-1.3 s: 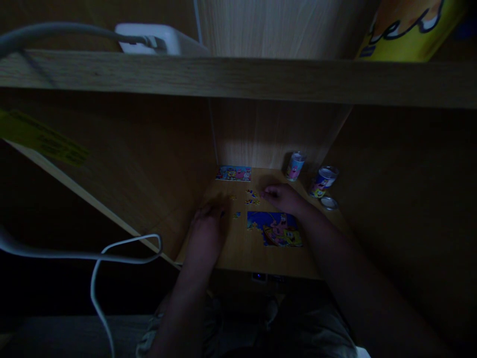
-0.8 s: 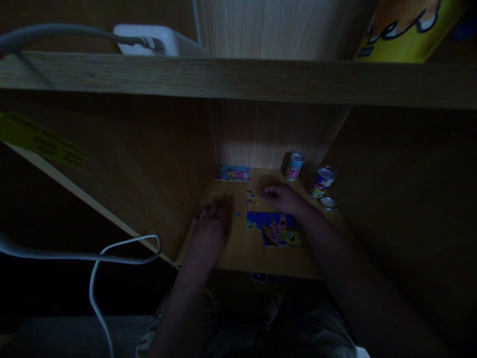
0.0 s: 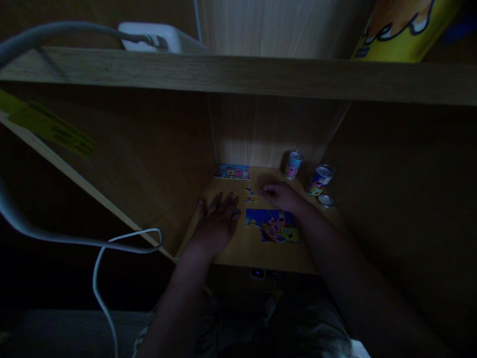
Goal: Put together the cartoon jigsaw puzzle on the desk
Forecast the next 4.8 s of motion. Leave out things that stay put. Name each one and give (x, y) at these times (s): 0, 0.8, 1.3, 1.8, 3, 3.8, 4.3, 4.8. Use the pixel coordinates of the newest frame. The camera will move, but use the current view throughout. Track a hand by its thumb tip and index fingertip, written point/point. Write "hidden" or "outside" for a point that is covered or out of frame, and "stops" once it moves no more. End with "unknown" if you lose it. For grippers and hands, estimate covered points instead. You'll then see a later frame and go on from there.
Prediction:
partly assembled cartoon jigsaw section: (274, 225) (274, 225) (279, 225) (284, 217) (275, 209) (274, 210) (271, 211) (270, 211)
yellow jigsaw piece: hidden hidden hidden hidden (234, 206) (253, 213) (255, 211) (251, 209)
left hand: (235, 216)/(238, 199) (220, 210)/(221, 210) (215, 210)/(219, 206) (216, 211)/(219, 211) (233, 209)/(234, 206) (250, 213)/(249, 207) (238, 213)/(242, 212) (246, 217)/(250, 218)
right hand: (260, 193)/(268, 200) (259, 193)/(268, 200) (271, 220)/(263, 203) (277, 209)/(272, 200) (270, 214)/(263, 204) (258, 214)/(258, 213) (256, 208)/(257, 211) (255, 201)/(256, 204)

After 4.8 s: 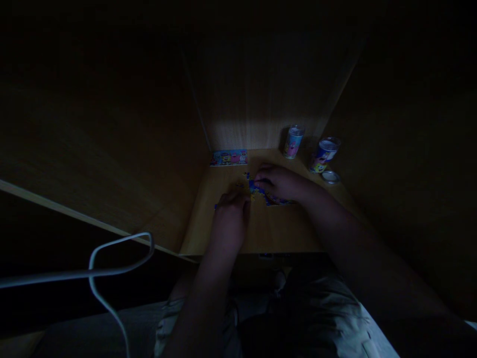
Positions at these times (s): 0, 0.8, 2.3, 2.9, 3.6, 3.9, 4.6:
right hand: (256, 186)/(257, 189) (266, 191)/(263, 189) (266, 191)/(262, 188) (265, 191)/(256, 193) (269, 191)/(255, 194) (268, 191)/(255, 195) (265, 192)/(255, 194)

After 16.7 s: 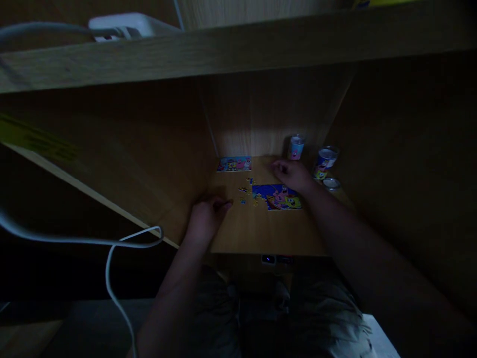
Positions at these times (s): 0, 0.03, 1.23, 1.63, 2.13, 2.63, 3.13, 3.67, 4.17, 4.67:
dark blue jigsaw piece: (230, 202) (229, 202) (236, 211) (240, 211) hidden hidden hidden hidden hidden hidden
left hand: (229, 205)/(227, 207) (229, 205)/(228, 207) (240, 216)/(236, 213) (242, 216)/(237, 215) (243, 196)/(241, 193) (239, 189)/(240, 185) (248, 192)/(251, 186) (216, 193)/(223, 181) (219, 192)/(227, 183) (228, 194)/(234, 186)

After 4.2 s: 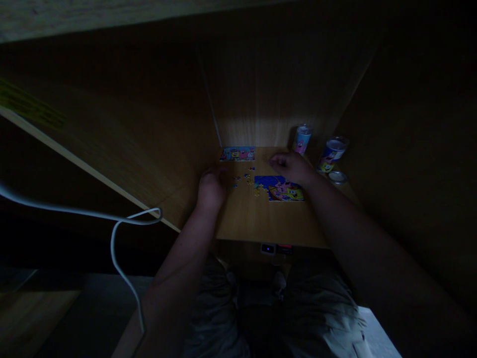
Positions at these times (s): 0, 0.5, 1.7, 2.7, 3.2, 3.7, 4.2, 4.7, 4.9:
blue patterned jigsaw piece: (234, 184) (234, 184) (234, 184) (234, 184) (250, 202) (247, 197) (245, 191) stops
left hand: (220, 180)/(229, 171) (229, 183)/(235, 176) (227, 210)/(233, 215) (233, 204)/(230, 192) (245, 216)/(251, 208) (249, 215)/(249, 197) (236, 202)/(229, 189) (239, 205)/(233, 185) (239, 205)/(236, 188)

